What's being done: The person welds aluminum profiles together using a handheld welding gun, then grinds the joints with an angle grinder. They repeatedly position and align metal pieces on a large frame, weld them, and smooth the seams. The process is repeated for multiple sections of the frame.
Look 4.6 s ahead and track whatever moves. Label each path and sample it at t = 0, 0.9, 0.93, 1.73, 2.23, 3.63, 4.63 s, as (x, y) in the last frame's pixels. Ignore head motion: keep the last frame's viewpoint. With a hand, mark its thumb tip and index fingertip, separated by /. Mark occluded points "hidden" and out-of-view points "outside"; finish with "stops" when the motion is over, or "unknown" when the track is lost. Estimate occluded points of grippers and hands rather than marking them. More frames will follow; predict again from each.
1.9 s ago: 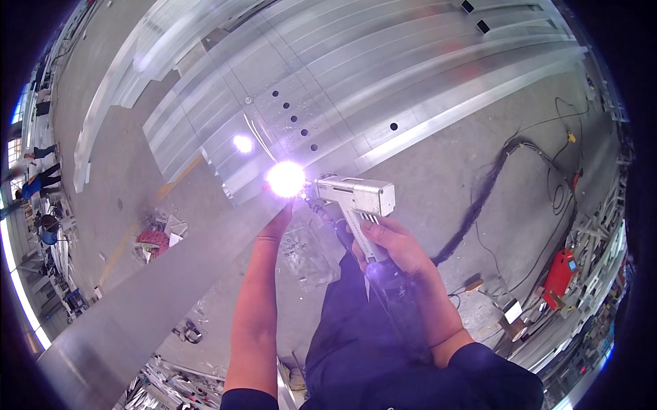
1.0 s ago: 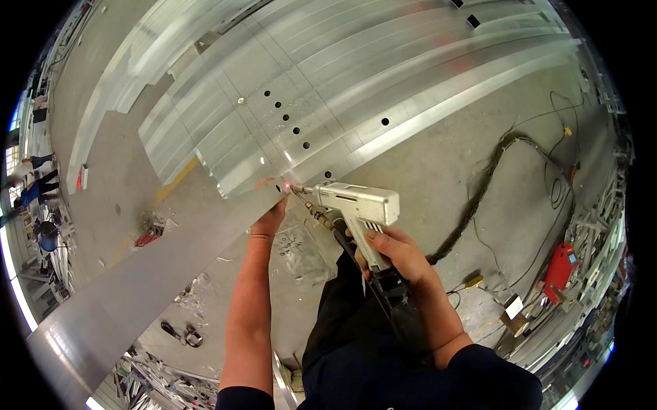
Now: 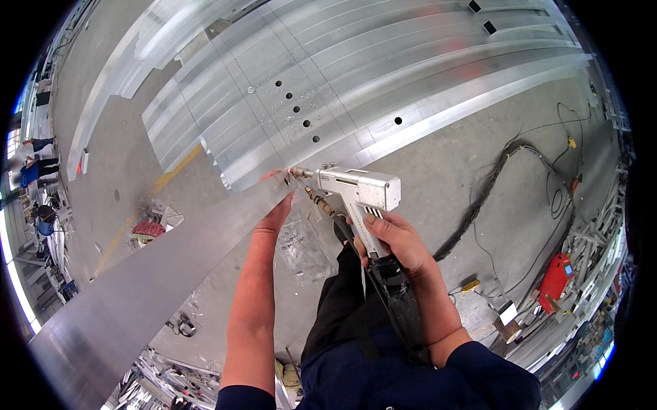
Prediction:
silver handheld welding gun: (363, 198) (366, 203) (366, 205) (375, 204) (364, 197) (389, 211) (552, 275)
square aluminum post: (154, 275) (156, 272) (156, 273) (147, 273) (143, 283) (119, 325) hidden
left hand: (296, 187)/(287, 174) (291, 186)/(281, 174) (290, 187)/(279, 174) (282, 207)/(260, 183) (273, 205)/(233, 193) (265, 192)/(238, 177) (352, 257)/(341, 242)
right hand: (369, 217)/(356, 228) (371, 227)/(359, 239) (371, 227)/(359, 240) (382, 223)/(367, 235) (370, 215)/(351, 223) (400, 231)/(383, 246) (522, 329)/(524, 291)

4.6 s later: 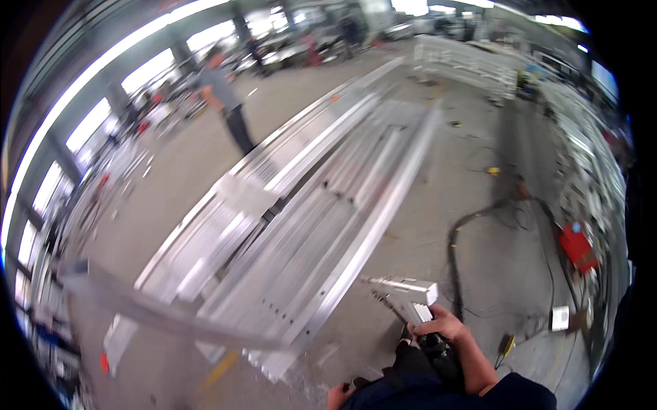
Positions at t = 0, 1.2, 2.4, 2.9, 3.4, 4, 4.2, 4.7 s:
silver handheld welding gun: (413, 295) (381, 227) (376, 185) (368, 202) (352, 217) (358, 211) stops
left hand: (356, 387)/(346, 383) (374, 303)/(369, 306) (354, 286)/(345, 280) (361, 286)/(351, 276) (350, 316)/(333, 311) (349, 317)/(341, 315) stops
right hand: (421, 330)/(414, 316) (399, 230)/(387, 227) (384, 198)/(380, 198) (383, 214)/(378, 214) (374, 223)/(369, 225) stops

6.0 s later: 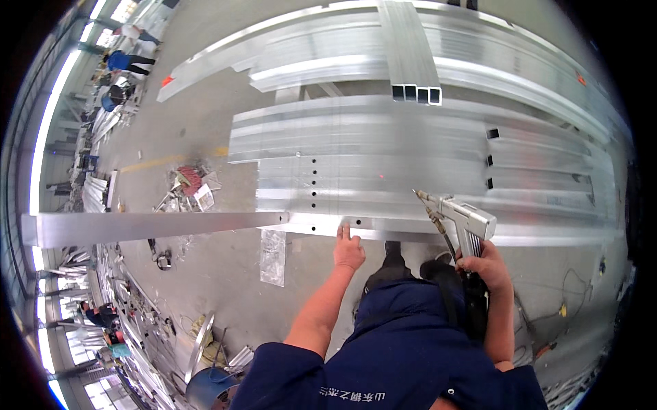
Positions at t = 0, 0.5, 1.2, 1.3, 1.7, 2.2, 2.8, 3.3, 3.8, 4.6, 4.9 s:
silver handheld welding gun: (465, 220) (455, 214) (472, 223) (466, 221) (460, 220) (464, 215) (471, 228) (448, 224) (435, 227) (435, 216) (431, 216)
left hand: (360, 248)/(358, 239) (359, 246)/(355, 237) (353, 242)/(350, 235) (351, 242)/(348, 235) (309, 231)/(298, 219) (301, 214)/(295, 211) (313, 228)/(303, 216) (332, 228)/(311, 216) (310, 228)/(293, 218) (319, 223)/(308, 214) (319, 223)/(308, 215)
right hand: (463, 263)/(461, 252) (460, 257)/(458, 244) (466, 265)/(465, 249) (462, 264)/(462, 246) (457, 260)/(455, 243) (458, 256)/(456, 237) (461, 264)/(460, 245) (453, 267)/(448, 253) (434, 261)/(431, 245) (434, 255)/(432, 235) (429, 258)/(429, 237)

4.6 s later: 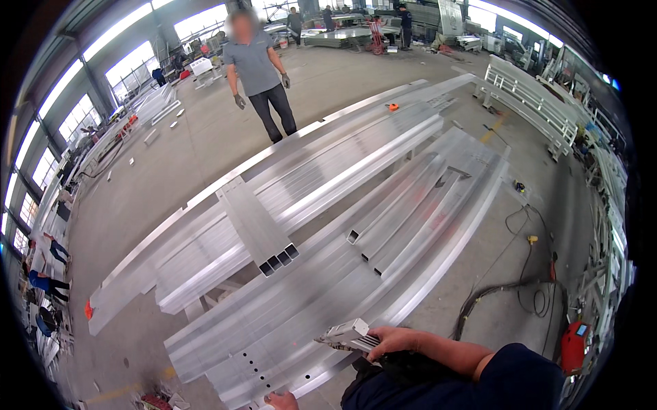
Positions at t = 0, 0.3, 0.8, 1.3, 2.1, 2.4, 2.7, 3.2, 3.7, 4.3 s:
silver handheld welding gun: (349, 335) (347, 338) (343, 340) (341, 355) (342, 289) (347, 266) stops
left hand: (285, 393)/(272, 392) (285, 393)/(272, 392) (287, 390)/(279, 391) (282, 394)/(273, 395) outside/(349, 409) outside outside outside (249, 409)/(231, 405) outside/(225, 407)
right hand: (370, 359)/(359, 347) (369, 363)/(359, 350) (366, 366)/(354, 347) (375, 370)/(362, 352) (364, 301)/(360, 290) (371, 279)/(367, 262) (359, 347)/(346, 332) (355, 354)/(343, 344) (349, 358)/(339, 345) (346, 357)/(337, 345)

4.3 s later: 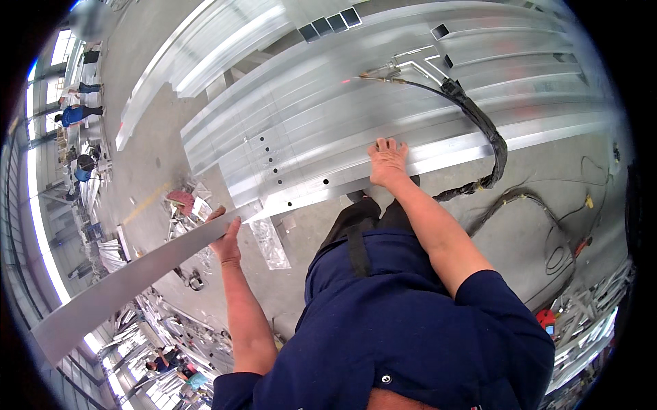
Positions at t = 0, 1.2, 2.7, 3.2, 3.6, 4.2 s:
left hand: (238, 220)/(221, 211) (277, 181)/(268, 170) (335, 233)/(331, 227) (505, 284)/(504, 273) (523, 263)/(520, 257) (563, 245)/(563, 239)
right hand: (379, 173)/(374, 154) (366, 169)/(365, 152) (420, 293)/(418, 293) (445, 337)/(444, 333) (482, 341)/(480, 339) (543, 319)/(539, 320)

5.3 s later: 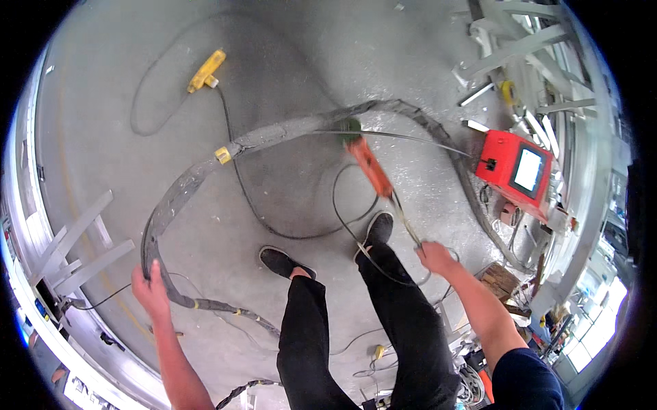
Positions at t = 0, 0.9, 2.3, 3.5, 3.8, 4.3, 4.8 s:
orange angle grinder: (366, 162) outside outside outside outside outside outside
thick black wrapped welding cable: (152, 241) outside stops
left hand: (158, 260)/(153, 267) (433, 387)/(432, 371) outside outside outside outside outside
right hand: (415, 249)/(423, 249) outside outside outside outside outside outside

